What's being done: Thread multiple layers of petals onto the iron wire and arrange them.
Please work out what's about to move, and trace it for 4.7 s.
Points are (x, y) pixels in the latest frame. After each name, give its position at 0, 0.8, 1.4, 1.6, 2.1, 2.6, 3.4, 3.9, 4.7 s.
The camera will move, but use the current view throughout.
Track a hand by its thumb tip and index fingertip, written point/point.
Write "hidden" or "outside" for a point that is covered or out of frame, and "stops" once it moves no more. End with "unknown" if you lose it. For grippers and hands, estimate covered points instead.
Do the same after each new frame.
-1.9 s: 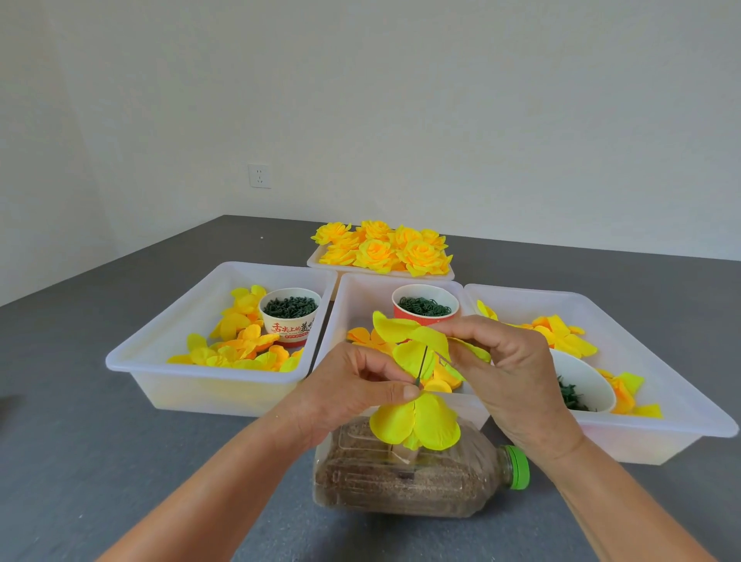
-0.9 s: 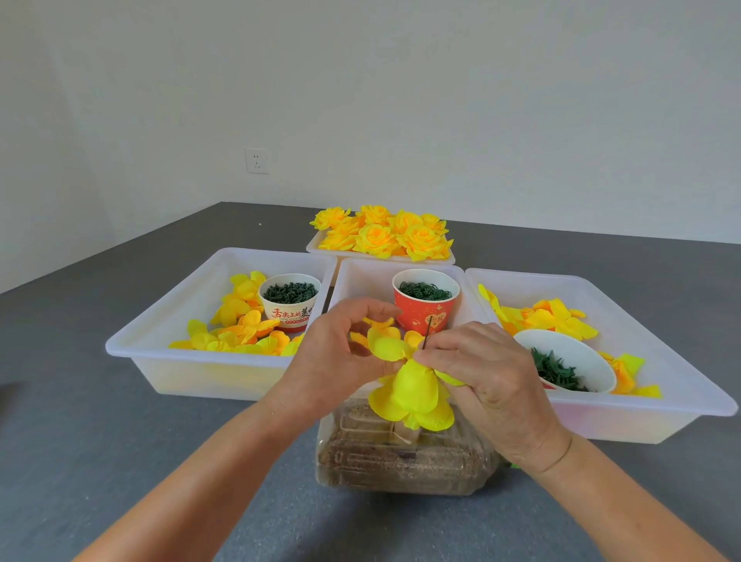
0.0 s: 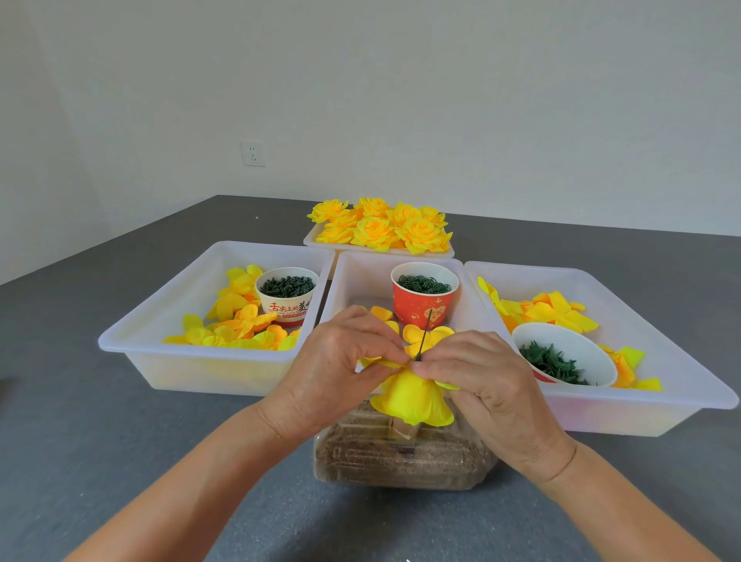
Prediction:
yellow rounded petal layer: (411, 380) (412, 386) (418, 388) stops
yellow pointed four-petal layer: hidden hidden hidden hidden hidden hidden (505, 287) (534, 274) (471, 269)
left hand: (400, 362)/(409, 359) (391, 374)/(406, 370) (420, 364)/(421, 360) (422, 367)/(424, 364) (426, 362)/(411, 373) (437, 371)/(418, 378) (430, 368)/(415, 372) stops
right hand: (438, 366)/(412, 363) (437, 379)/(412, 369) (418, 371)/(416, 356) (416, 370)/(418, 364) (412, 371)/(417, 366) (420, 372)/(418, 368) (519, 299)/(523, 304) (532, 275)/(534, 270) (466, 274)/(479, 274)

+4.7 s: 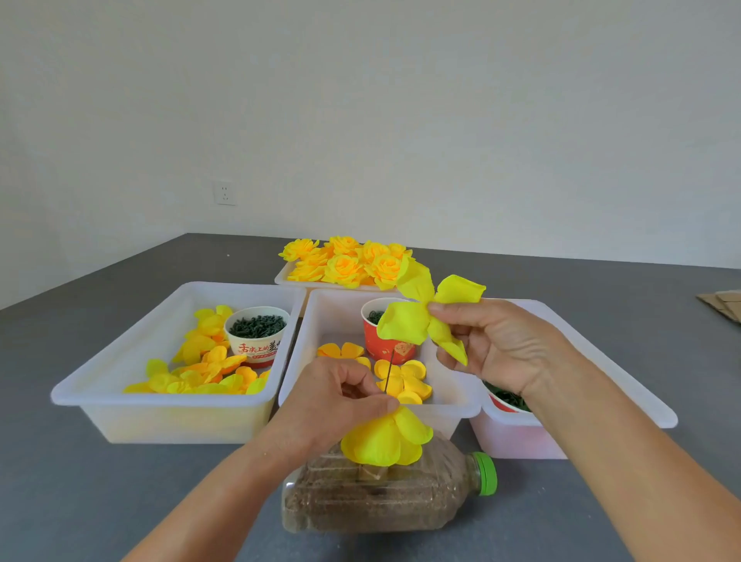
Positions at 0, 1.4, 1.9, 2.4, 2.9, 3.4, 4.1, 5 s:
yellow rounded petal layer: (384, 431) (382, 434) (381, 441) (381, 441) (382, 441) (380, 451) stops
yellow pointed four-petal layer: (428, 309) (400, 343) (397, 351) (397, 347) (396, 349) (394, 352) (391, 370) (382, 398)
left hand: (399, 402)/(381, 409) (396, 400)/(393, 399) (395, 400)/(399, 386) (395, 400)/(398, 388) (395, 400)/(398, 383) (357, 349)/(370, 353) (381, 363)/(387, 364) (380, 385)/(373, 382)
right hand: (425, 313)/(435, 314) (396, 351)/(393, 344) (381, 351)/(381, 337) (392, 344)/(381, 330) (388, 351)/(381, 336) (384, 352)/(385, 344) (389, 371)/(393, 360) (384, 397)/(394, 391)

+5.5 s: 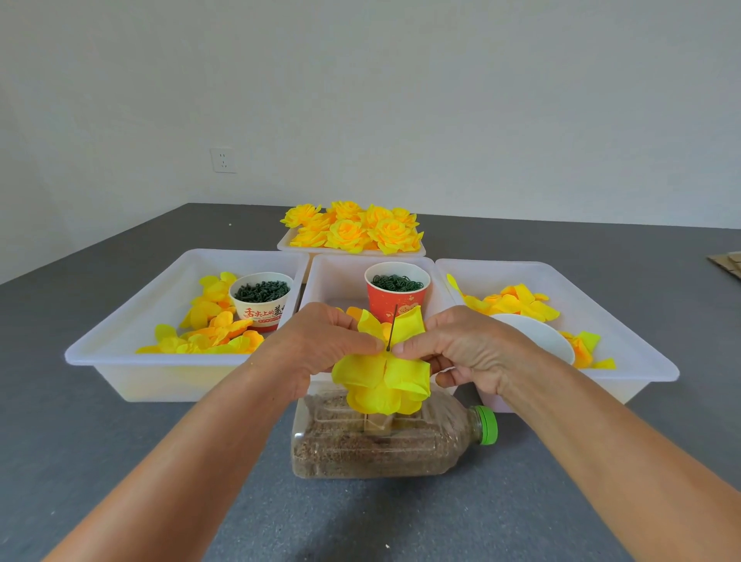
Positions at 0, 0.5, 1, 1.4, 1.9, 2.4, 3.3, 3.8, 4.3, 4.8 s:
yellow pointed four-petal layer: (386, 355) (386, 361) (386, 364) (386, 375) (388, 381) (390, 383) (378, 373) stops
yellow pointed four-petal layer: (454, 285) (454, 285) (454, 285) (454, 285) (454, 285) (456, 284) (440, 273) (375, 251) (382, 285) (392, 304)
left hand: (385, 345)/(379, 343) (383, 355)/(371, 350) (382, 360)/(364, 349) (386, 356)/(390, 355) (397, 364)/(387, 368) (395, 364)/(383, 368) (383, 298)/(379, 323) (369, 249)/(374, 246) (374, 272)/(380, 273) (392, 298)/(391, 299)
right hand: (387, 355)/(400, 348) (384, 364)/(392, 348) (382, 367)/(402, 343) (386, 361)/(385, 353) (389, 370)/(387, 370) (446, 285)/(469, 273) (444, 254)/(445, 254) (386, 244)/(386, 246) (382, 280)/(384, 276) (390, 305)/(390, 301)

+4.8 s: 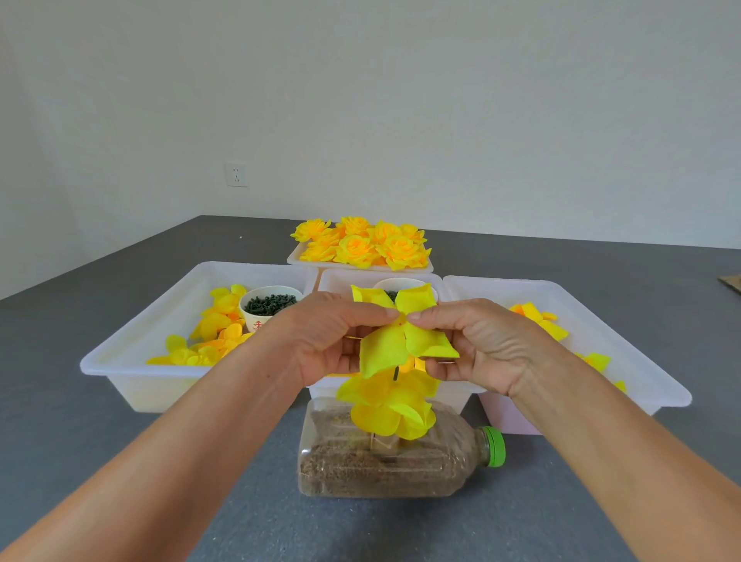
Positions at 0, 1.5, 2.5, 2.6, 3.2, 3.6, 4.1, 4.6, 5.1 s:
yellow pointed four-petal layer: (402, 323) (403, 331) (401, 335) (400, 340) (399, 345) (396, 357) (395, 365) (395, 367) (392, 377)
left hand: (401, 317)/(400, 317) (408, 335)/(414, 317) (403, 328)/(413, 323) (404, 334)/(412, 328) (391, 341)/(399, 328) (385, 357)/(391, 339) (384, 363)/(390, 346) (389, 366)/(394, 344) (391, 377)/(395, 345)
right hand: (399, 323)/(400, 320) (401, 327)/(400, 325) (400, 336)/(396, 333) (399, 342)/(398, 337) (399, 347)/(395, 323) (394, 356)/(393, 335) (394, 365)/(389, 349) (396, 370)/(390, 354) (393, 383)/(390, 358)

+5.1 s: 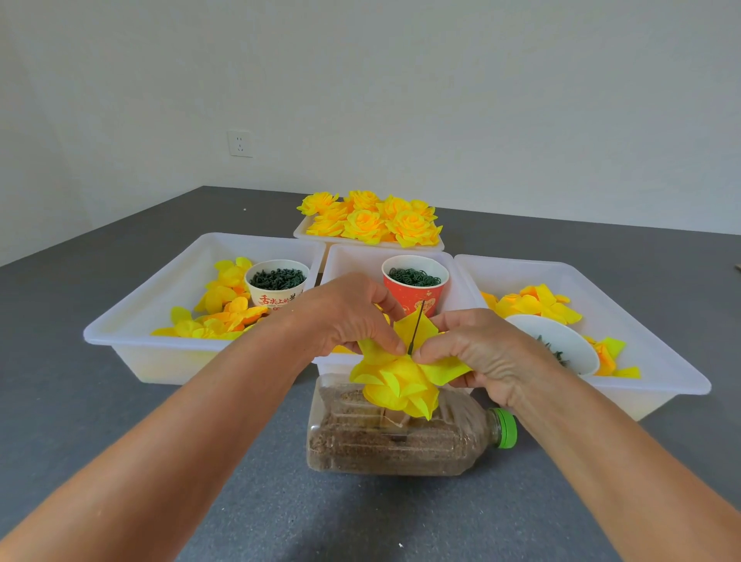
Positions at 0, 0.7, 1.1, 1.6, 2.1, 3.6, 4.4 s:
yellow pointed four-petal layer: (408, 356) (406, 368) (407, 377) (408, 381) (419, 378) stops
yellow pointed four-petal layer: hidden (547, 301) (547, 301) (547, 301) (539, 301) (517, 287) (496, 253)
left hand: (405, 355)/(409, 323) (403, 356)/(414, 342) (421, 362)/(412, 354) (422, 364)/(406, 364) stops
right hand: (407, 362)/(404, 336) (405, 355)/(411, 350) (402, 362)/(417, 355) (408, 366)/(415, 360) (548, 298)/(545, 301) (524, 292)/(523, 274) (507, 254)/(506, 250)

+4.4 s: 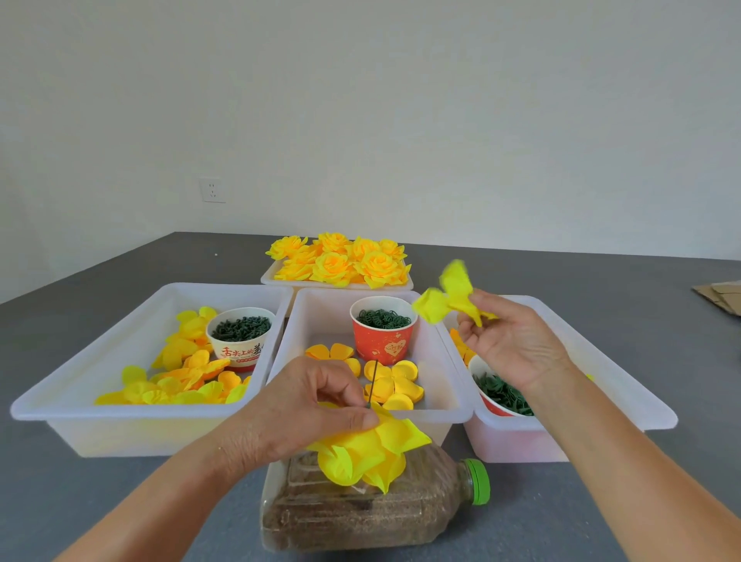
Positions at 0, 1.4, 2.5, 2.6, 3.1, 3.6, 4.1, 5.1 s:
yellow pointed four-petal layer: (452, 298) (410, 302) (372, 354) (375, 354) (375, 345) (377, 355) (374, 359) (370, 391)
left hand: (378, 421)/(362, 426) (373, 283)/(362, 328) (377, 352)/(377, 349) (377, 349)/(372, 347) (376, 339)/(376, 339) (378, 354)/(381, 354) (375, 350)/(372, 352) (368, 367)/(363, 379)
right hand: (465, 298)/(464, 293) (408, 301)/(414, 286) (376, 357)/(367, 343) (374, 356)/(370, 346) (373, 346)/(373, 339) (374, 357)/(375, 352) (371, 362)/(370, 350) (371, 391)/(384, 386)

